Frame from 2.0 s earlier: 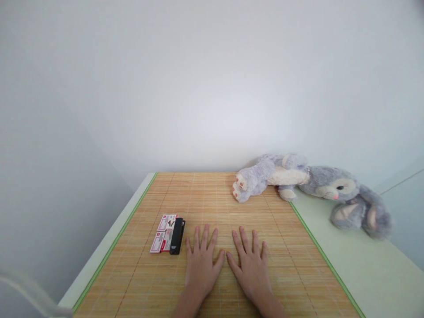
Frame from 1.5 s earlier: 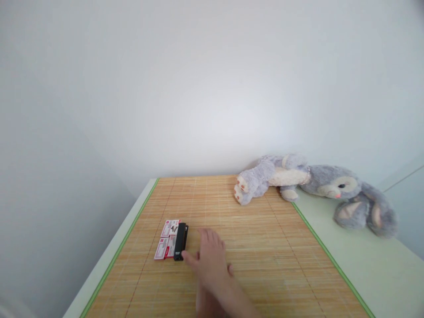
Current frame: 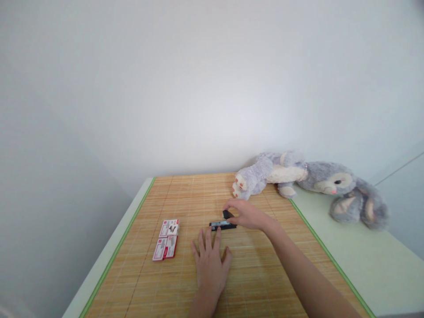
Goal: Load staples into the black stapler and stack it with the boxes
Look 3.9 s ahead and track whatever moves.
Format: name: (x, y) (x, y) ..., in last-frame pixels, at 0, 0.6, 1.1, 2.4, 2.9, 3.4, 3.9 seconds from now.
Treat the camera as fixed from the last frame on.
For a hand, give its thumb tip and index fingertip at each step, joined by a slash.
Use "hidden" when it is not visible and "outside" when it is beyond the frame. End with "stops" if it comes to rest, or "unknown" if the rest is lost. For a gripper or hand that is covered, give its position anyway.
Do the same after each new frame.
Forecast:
black stapler: (224, 223) (235, 223) stops
red and grey staple box: (170, 246) (170, 244) (227, 258) (225, 257) (227, 258) (237, 256) (237, 257)
left hand: (223, 248)/(221, 229) (190, 249)/(191, 234) (224, 267)/(227, 243) (224, 267)/(224, 253) (224, 267)/(223, 253) (225, 268)/(225, 253) (231, 264)/(229, 248)
right hand: (231, 220)/(225, 213) (265, 234)/(263, 222) (243, 256)/(239, 262) (232, 254)/(230, 256) (235, 252)/(233, 254) (252, 254)/(247, 249) (242, 264)/(236, 250)

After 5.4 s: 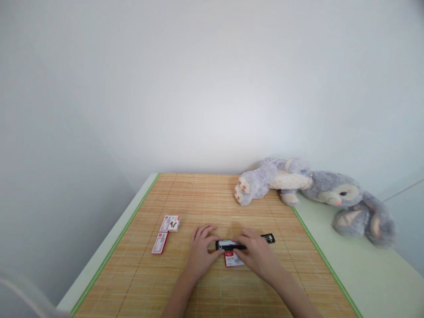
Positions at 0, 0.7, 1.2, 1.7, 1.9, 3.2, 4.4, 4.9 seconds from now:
black stapler: (240, 244) (231, 243) (232, 242) (243, 237) (241, 240) (234, 241) stops
red and grey staple box: (234, 260) (234, 260) (234, 260) (220, 253) (209, 250) (225, 247) hidden hidden
pink and white staple box: (160, 242) (160, 242) (160, 242) (160, 242) (160, 242) (160, 244) (225, 247) (224, 247)
pink and white staple box: (165, 223) (165, 223) (165, 223) (165, 223) (165, 223) (165, 223) (165, 223) (155, 231)
left hand: (224, 251)/(223, 241) (224, 252)/(225, 242) (210, 259)/(221, 249) (212, 268)/(228, 246) (211, 262)/(217, 238) (166, 245)/(161, 234) (219, 252)/(218, 224) (161, 236)/(162, 219)
right hand: (240, 249)/(235, 243) (238, 246)/(239, 244) (236, 247)/(235, 241) (241, 236)/(245, 239) (242, 250)/(242, 241) (244, 262)/(244, 239) (239, 263)/(236, 237) (239, 263)/(238, 236)

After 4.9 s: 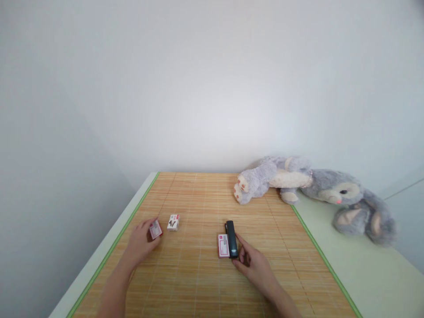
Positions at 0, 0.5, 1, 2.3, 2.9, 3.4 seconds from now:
black stapler: (231, 239) (233, 239) (232, 240) (232, 241) (286, 238) (286, 238)
pink and white staple box: (155, 230) (225, 245) (225, 245) (224, 246) (281, 244) (279, 244)
white box with black picture: (174, 222) (174, 222) (172, 221) (223, 230) (273, 229) (270, 227)
left hand: (161, 235)/(162, 218) (226, 259)/(230, 233) (197, 226)/(194, 214) (221, 236)/(218, 223) (276, 241)/(264, 220) (275, 256)/(271, 225)
right hand: (239, 262)/(238, 235) (238, 263)/(236, 238) (234, 264)/(237, 234) (231, 260)/(232, 233) (289, 259)/(282, 243) (289, 259)/(282, 241)

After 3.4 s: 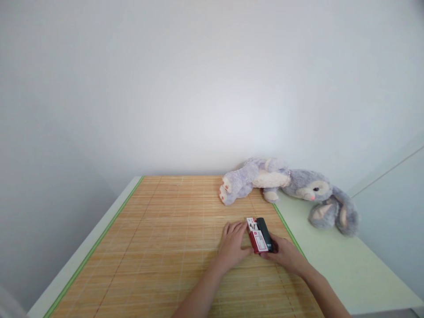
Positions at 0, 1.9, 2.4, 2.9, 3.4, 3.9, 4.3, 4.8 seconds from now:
right hand: (266, 254)/(261, 238) (212, 257)/(213, 238) (207, 246)/(211, 228) (209, 247)/(211, 228) (210, 244)/(212, 227) (211, 244)/(214, 226) stops

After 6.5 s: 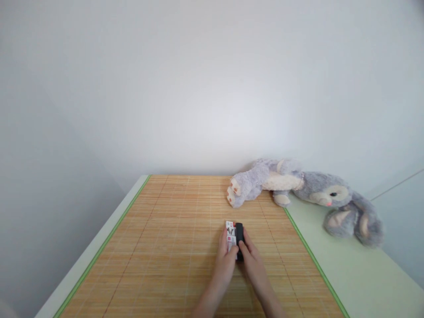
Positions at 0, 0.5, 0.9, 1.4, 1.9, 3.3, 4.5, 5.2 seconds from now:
black stapler: (240, 241) (239, 241) (239, 241) (238, 241) (243, 242) (221, 242) stops
red and grey staple box: hidden hidden (215, 252) (215, 252) (215, 250) (210, 268) (202, 260) (199, 260)
pink and white staple box: (231, 245) (216, 248) (187, 227) (182, 248) (173, 239) stops
white box with black picture: (231, 230) (207, 224) stops
strip of silver staples: hidden hidden hidden hidden hidden hidden (202, 243) (199, 252)
left hand: (235, 246)/(229, 226) (217, 253)/(213, 231) (190, 228)/(186, 217) (185, 246)/(184, 238) (214, 254)/(216, 241) (202, 281)/(199, 253) (200, 270)/(196, 245) (197, 269)/(197, 254)
right hand: (242, 241)/(242, 229) (239, 242)/(241, 230) (239, 242)/(241, 231) (239, 243)/(241, 232) (243, 248)/(246, 236) (244, 248)/(244, 238) (208, 253)/(207, 244) (204, 254)/(201, 256)

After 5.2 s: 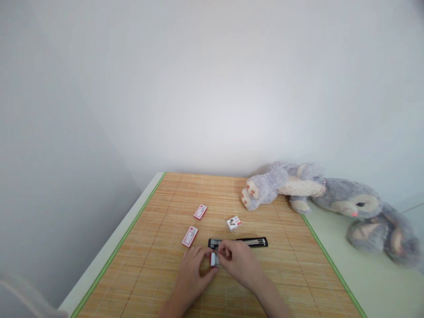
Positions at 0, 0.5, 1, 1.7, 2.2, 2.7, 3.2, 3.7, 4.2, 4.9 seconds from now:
black stapler: (238, 242) (238, 242) (238, 242) (238, 242) (237, 243) (226, 242) (224, 243) (246, 245) (246, 227) (219, 241)
red and grey staple box: (215, 260) (216, 260) (218, 260) (228, 265) (227, 263) (227, 263) (221, 266) (195, 233) (207, 238) (207, 245)
pink and white staple box: (200, 211) (200, 211) (200, 211) (200, 211) (200, 211) (200, 211) (200, 211) (200, 211) (217, 218) (209, 223)
pink and white staple box: (190, 236) (190, 236) (190, 236) (190, 236) (190, 236) (190, 236) (190, 236) hidden hidden (198, 239)
white box with black picture: (233, 223) (233, 223) (233, 223) (233, 223) (233, 223) (233, 223) (233, 223) (233, 223) (238, 222) (214, 228)
strip of silver staples: (217, 252) (220, 261) (222, 260) hidden hidden hidden hidden hidden hidden hidden
left hand: (214, 268)/(214, 253) (214, 267)/(214, 258) (214, 267)/(214, 258) (217, 272)/(219, 261) (227, 269)/(224, 247) (231, 271)/(227, 250) (220, 271)/(218, 261) (199, 233)/(194, 216) (210, 237)/(210, 220) (206, 243)/(207, 227)
right hand: (221, 254)/(219, 255) (225, 264)/(218, 266) (223, 265)/(218, 264) (239, 274)/(236, 268) (253, 250)/(251, 232) (233, 243)/(233, 239) (227, 248)/(228, 243) (247, 247)/(250, 247) (240, 230)/(239, 216) (219, 238)/(222, 225)

